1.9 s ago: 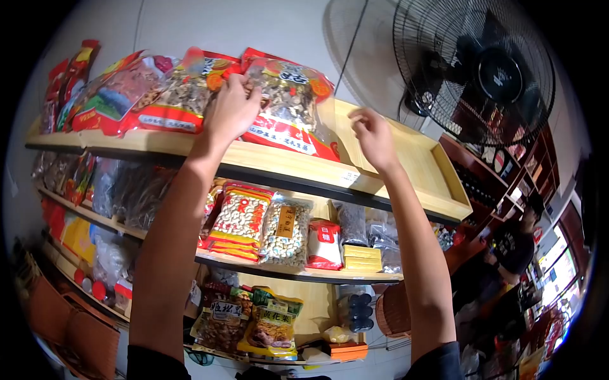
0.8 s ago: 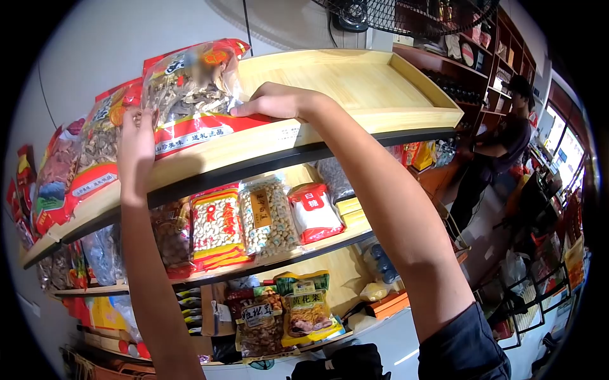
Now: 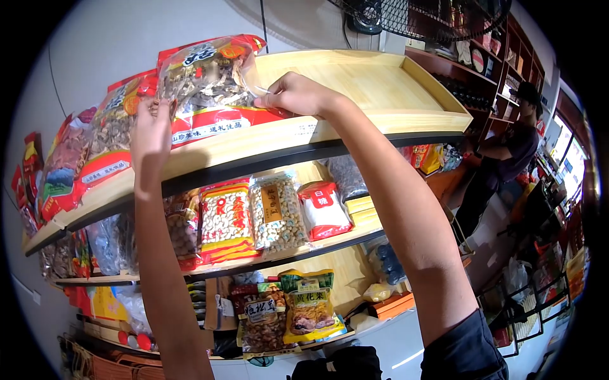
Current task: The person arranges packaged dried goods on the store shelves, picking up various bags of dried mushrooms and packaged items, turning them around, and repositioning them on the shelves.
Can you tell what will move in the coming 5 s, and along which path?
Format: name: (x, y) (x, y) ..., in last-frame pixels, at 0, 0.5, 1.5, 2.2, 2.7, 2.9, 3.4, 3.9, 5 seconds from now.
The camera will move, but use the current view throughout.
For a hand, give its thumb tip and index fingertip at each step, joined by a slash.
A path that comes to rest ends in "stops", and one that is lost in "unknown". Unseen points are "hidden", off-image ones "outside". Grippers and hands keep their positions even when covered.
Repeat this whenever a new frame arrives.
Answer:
red and clear bag of dried antler mushrooms: (211, 87) (206, 88) (215, 79) (205, 80) (198, 82) stops
left hand: (162, 99)/(153, 102) (161, 114)/(161, 103) (162, 100)/(161, 103) (161, 102)/(156, 103) (160, 105)/(153, 103) stops
right hand: (256, 101)/(280, 112) (254, 104)/(271, 114) (257, 103)/(270, 104) (254, 104)/(268, 109) (254, 103)/(267, 110) (255, 104)/(268, 111) (253, 104)/(268, 110) (255, 102)/(269, 106) (310, 100)/(332, 114)

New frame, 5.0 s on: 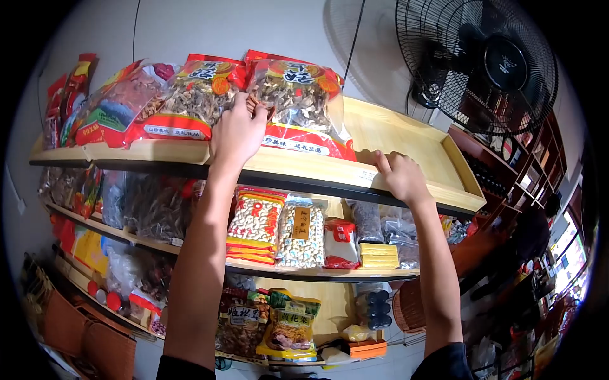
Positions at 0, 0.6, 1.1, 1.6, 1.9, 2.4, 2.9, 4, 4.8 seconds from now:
red and clear bag of dried antler mushrooms: (297, 103) (298, 104) (297, 101) (292, 96) (295, 94) (288, 22) (165, 208) (283, 347) (329, 300)
left hand: (260, 105)/(247, 99) (259, 104)/(249, 98) (260, 106)/(248, 100) (263, 102)/(248, 98) (273, 104)/(254, 102) (244, 118)/(199, 61) (210, 291)/(203, 261) (265, 365)/(259, 352) (316, 315)/(312, 306)
right hand: (377, 154)/(385, 169) (383, 158)/(386, 164) (382, 157)/(380, 160) (316, 111)/(338, 118) (317, 117)/(331, 108) (345, 102)/(376, 56) (318, 374)/(298, 296) (315, 356)/(301, 352) (344, 302)/(347, 291)

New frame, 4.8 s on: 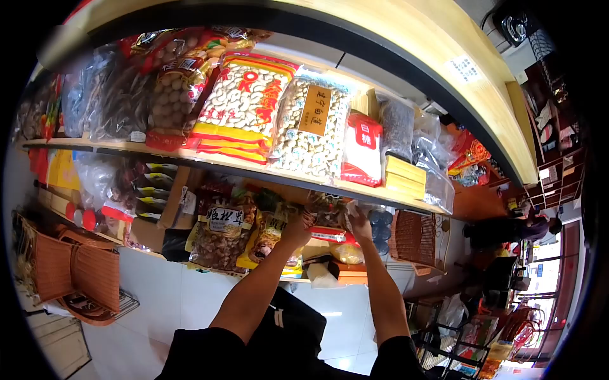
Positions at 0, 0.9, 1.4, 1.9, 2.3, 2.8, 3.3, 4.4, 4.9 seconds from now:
left hand: (310, 230)/(306, 217) (275, 271)/(284, 253) (265, 236)/(264, 232) (130, 166)/(140, 138) unknown
right hand: (344, 219)/(350, 205) (317, 259)/(311, 236) outside outside outside outside outside outside outside

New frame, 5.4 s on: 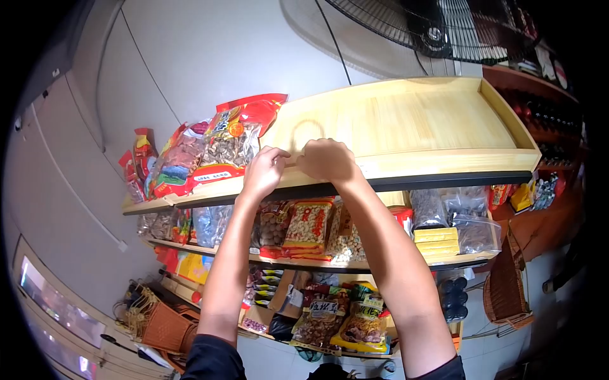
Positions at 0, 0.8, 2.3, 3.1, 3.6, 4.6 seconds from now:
red and clear bag of dried antler mushrooms: (231, 140) (233, 140) (198, 186) (299, 341) (325, 326) (329, 317)
left hand: (282, 159)/(286, 155) (198, 186)/(184, 156) (241, 260)/(211, 243) outside/(284, 368) (303, 354)/(299, 336) (290, 350)/(292, 349)
right hand: (304, 157)/(312, 158) (217, 175)/(246, 142) (206, 287)/(201, 276) outside/(294, 379) (332, 356)/(329, 343) (341, 359)/(350, 357)

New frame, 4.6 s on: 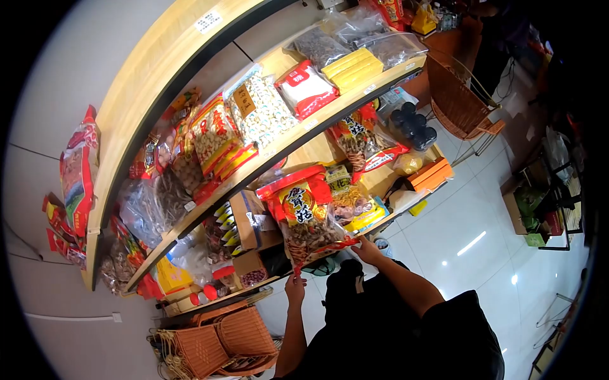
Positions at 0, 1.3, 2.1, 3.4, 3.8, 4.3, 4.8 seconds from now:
left hand: (299, 275)/(300, 272) (288, 275)/(288, 275) (294, 271)/(295, 271) (283, 246)/(285, 248) (281, 232)/(284, 236) (286, 231)/(289, 233) (279, 229)/(283, 227)
right hand: (350, 247)/(357, 239) (352, 242)/(352, 241) (359, 230)/(359, 226) (346, 212)/(344, 210) (337, 210)/(338, 211) (336, 199)/(339, 200) (333, 200)/(335, 200)

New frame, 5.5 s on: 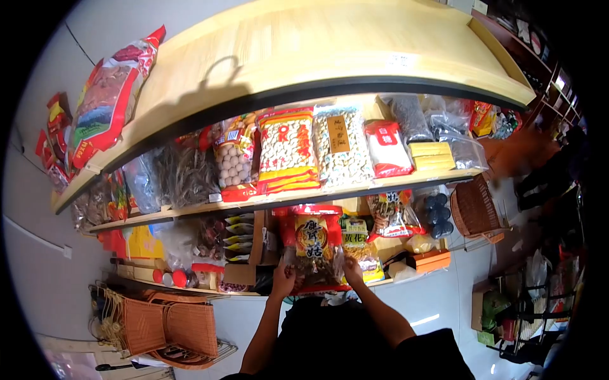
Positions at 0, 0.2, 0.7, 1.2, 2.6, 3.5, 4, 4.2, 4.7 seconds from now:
red and clear bag of dried antler mushrooms: (313, 247) (314, 247) (311, 248) (311, 247) (307, 227) stops
red mushroom bag with green landscape print: (109, 100) (109, 100) (109, 100) (109, 100) (108, 104) (145, 77) (286, 223) (325, 263) (366, 288)
right hand: (341, 262)/(346, 258) (351, 271)/(354, 266) (352, 277)/(350, 274) (353, 282)/(351, 278) (97, 154)/(93, 101) (138, 174)/(103, 106) (337, 329)/(326, 328) (350, 342)/(354, 331) (384, 328)/(392, 308)

